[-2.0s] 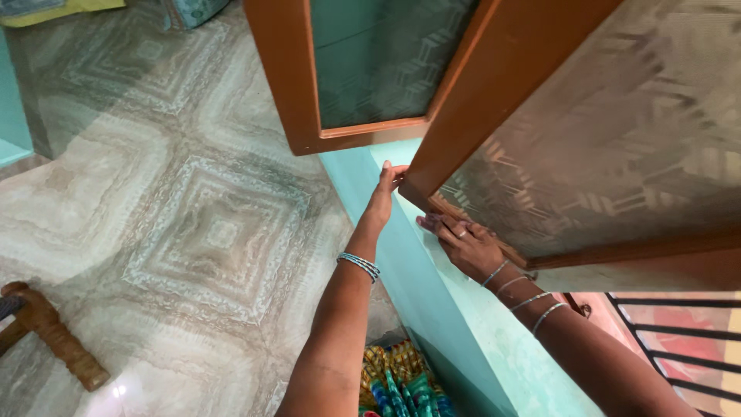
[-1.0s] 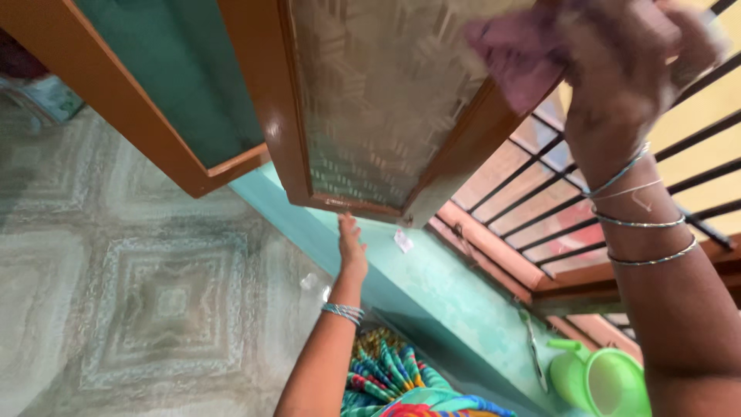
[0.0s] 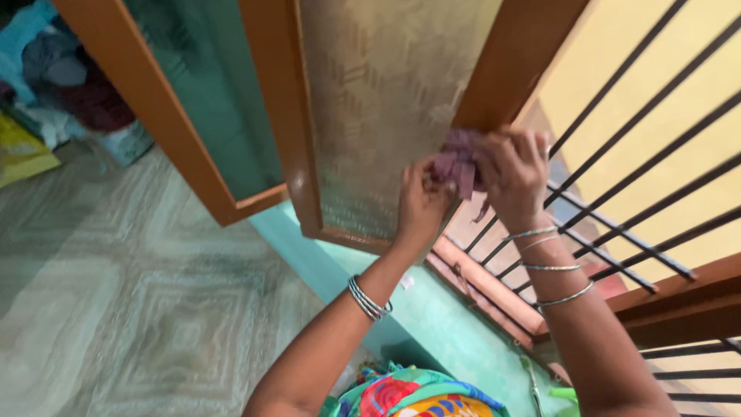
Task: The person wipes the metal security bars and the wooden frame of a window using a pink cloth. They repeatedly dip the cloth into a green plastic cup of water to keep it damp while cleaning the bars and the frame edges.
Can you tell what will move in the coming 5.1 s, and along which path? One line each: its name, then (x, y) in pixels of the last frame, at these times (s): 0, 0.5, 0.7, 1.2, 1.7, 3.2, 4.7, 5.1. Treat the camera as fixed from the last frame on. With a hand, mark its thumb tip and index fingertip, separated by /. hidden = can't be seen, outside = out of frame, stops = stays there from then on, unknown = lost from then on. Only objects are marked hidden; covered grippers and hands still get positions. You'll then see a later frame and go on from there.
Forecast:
pink cloth: (460, 164) (539, 77) (514, 91) outside outside (419, 240) (458, 250) (455, 188)
left hand: (448, 190)/(437, 162) (406, 105)/(410, 104) (407, 121)/(415, 118) (468, 14)/outside (500, 63)/outside (414, 295)/(403, 273) (415, 279)/(421, 275) (429, 251)/(426, 240)
right hand: (479, 157)/(481, 145) (613, 36)/(633, 7) (606, 6)/(632, 5) outside outside (426, 266)/(416, 247) (475, 246)/(477, 237) (468, 197)/(481, 156)

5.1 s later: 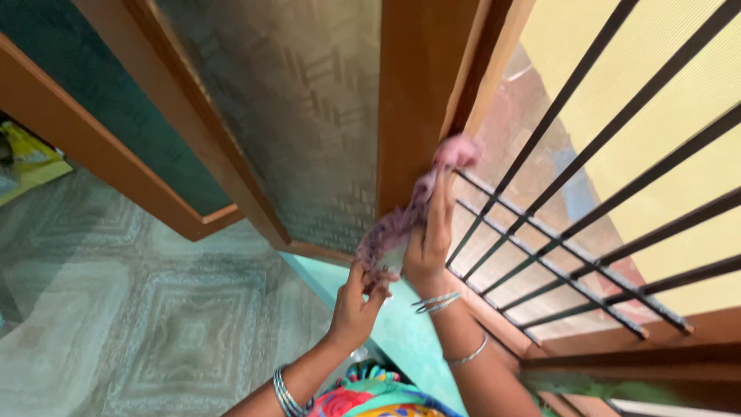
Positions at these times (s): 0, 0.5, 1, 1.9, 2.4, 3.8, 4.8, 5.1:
pink cloth: (415, 208) (413, 242) (490, 66) (554, 28) hidden hidden hidden hidden
brown wooden window shutter with patterned glass: (301, 98) (301, 98) (301, 98) (301, 98) (301, 98) outside outside outside
left hand: (386, 282)/(384, 267) (392, 290)/(395, 263) (427, 233)/(418, 160) (508, 142)/outside unknown
right hand: (426, 223)/(438, 174) (409, 264)/(416, 235) (469, 152)/(492, 81) (471, 124)/(536, 25) unknown

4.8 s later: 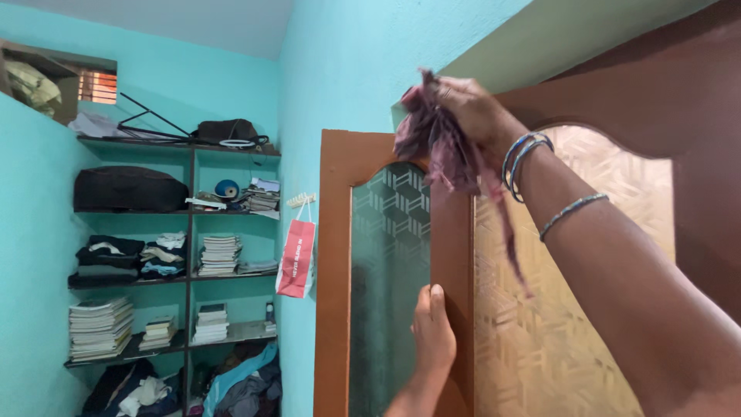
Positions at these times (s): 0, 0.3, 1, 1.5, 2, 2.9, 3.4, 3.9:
pink cloth: (442, 139) (443, 202) (715, 167) (488, 78) (445, 137) (459, 145) (483, 163) (645, 148)
brown wooden window shutter with patterned glass: (567, 307) (581, 322) (581, 322) (559, 309) (537, 277) (542, 289) (557, 306) (567, 321)
left hand: (434, 285)/(438, 282) (408, 219)/(407, 199) (435, 242)/(419, 234) (417, 269)/(432, 285) (409, 264)/(429, 270) (416, 264)/(435, 275) (417, 269)/(430, 275) (417, 274)/(424, 283)
right hand: (431, 88)/(414, 103) (448, 131)/(422, 144) (703, 37)/(717, 25) (505, 88)/(511, 85) (407, 76)/(416, 81) (419, 97)/(434, 103) (445, 83)/(468, 99) (587, 68)/(597, 76)

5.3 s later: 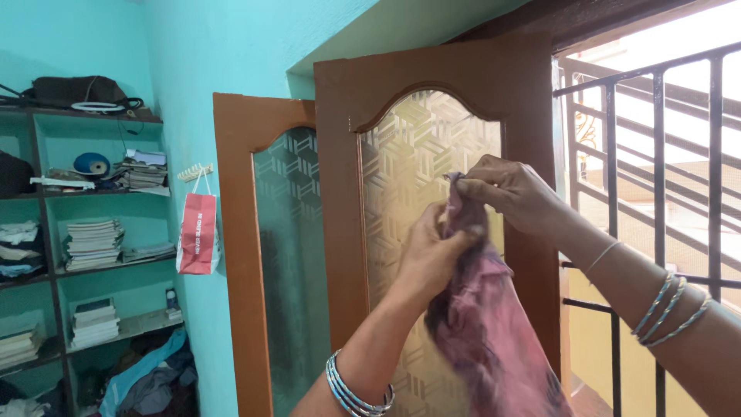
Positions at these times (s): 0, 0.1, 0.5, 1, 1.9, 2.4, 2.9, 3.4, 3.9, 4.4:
pink cloth: (486, 313) (477, 310) (426, 281) (510, 169) (364, 291) (380, 304) (413, 334) (398, 228) (474, 198) (408, 223)
brown wooden window shutter with patterned glass: (431, 272) (431, 272) (431, 272) (435, 244) (434, 258) (431, 264) (432, 267) (428, 270) stops
left hand: (473, 226)/(456, 206) (449, 220)/(445, 211) (429, 201)/(427, 175) (313, 235)/(323, 238) (281, 248)/(325, 254) (287, 257)/(318, 255) (305, 250)/(317, 244) (303, 252)/(319, 251) stops
right hand: (463, 186)/(455, 192) (462, 188)/(459, 182) (452, 190)/(459, 167) (466, 82)/(495, 29) (321, 256)/(299, 232) (362, 255)/(342, 238) (376, 275)/(360, 251) (362, 168)/(342, 149) (426, 119)/(420, 104) (375, 140)/(368, 126)

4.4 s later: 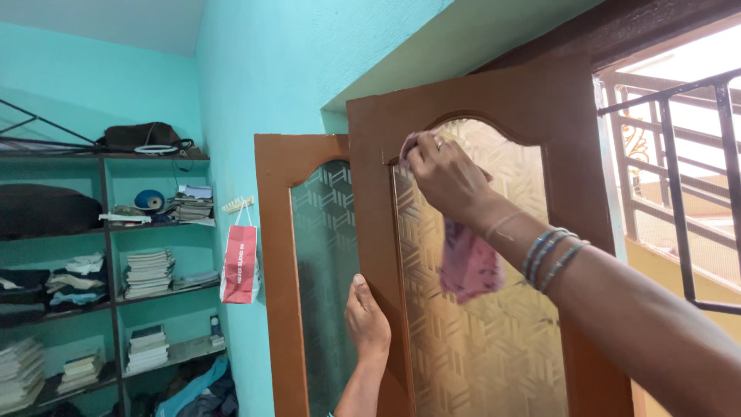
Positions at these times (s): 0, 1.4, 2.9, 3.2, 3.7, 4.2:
pink cloth: (465, 249) (572, 341) (500, 221) (474, 216) (524, 212) (577, 407)
left hand: (357, 276)/(370, 275) (361, 279)/(375, 283) (384, 248)/(370, 232) (367, 252)/(371, 257) (357, 251)/(365, 267) (363, 253)/(370, 267)
right hand: (429, 166)/(423, 152) (591, 364)/(560, 333) (480, 160)/(497, 137) (448, 142)/(438, 132) (493, 154)/(470, 129) (546, 358)/(523, 330)

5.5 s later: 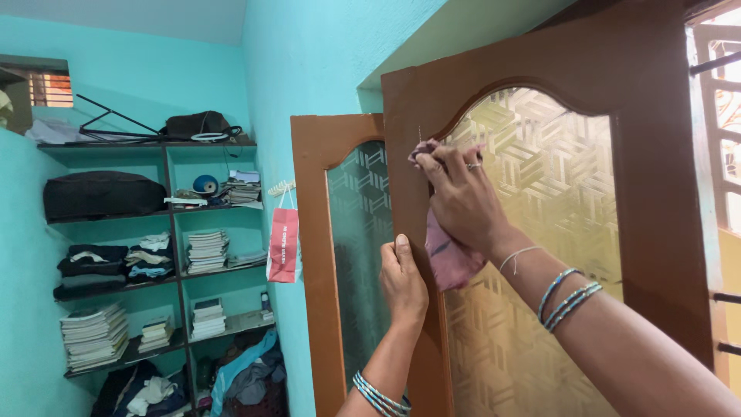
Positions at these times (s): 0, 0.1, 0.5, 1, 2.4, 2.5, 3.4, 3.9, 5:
pink cloth: (449, 243) (450, 268) (523, 343) (473, 201) (649, 232) (649, 239) outside outside (554, 404)
brown wooden window shutter with patterned glass: (530, 272) (532, 274) (529, 276) (529, 274) (521, 284) (519, 283) (518, 275) stops
left hand: (400, 236)/(407, 249) (399, 237)/(405, 250) (394, 238)/(401, 250) (397, 239)/(405, 251) (396, 240)/(406, 255) (397, 240)/(406, 255) (570, 378)/(570, 353) (565, 339)/(580, 332) (407, 299)/(418, 315)
right hand: (440, 191)/(421, 156) (441, 216)/(423, 186) (469, 302)/(449, 297) (447, 155)/(435, 145) (619, 154)/(603, 128) (622, 171)/(607, 136) (594, 308)/(589, 311) outside outside/(515, 402)

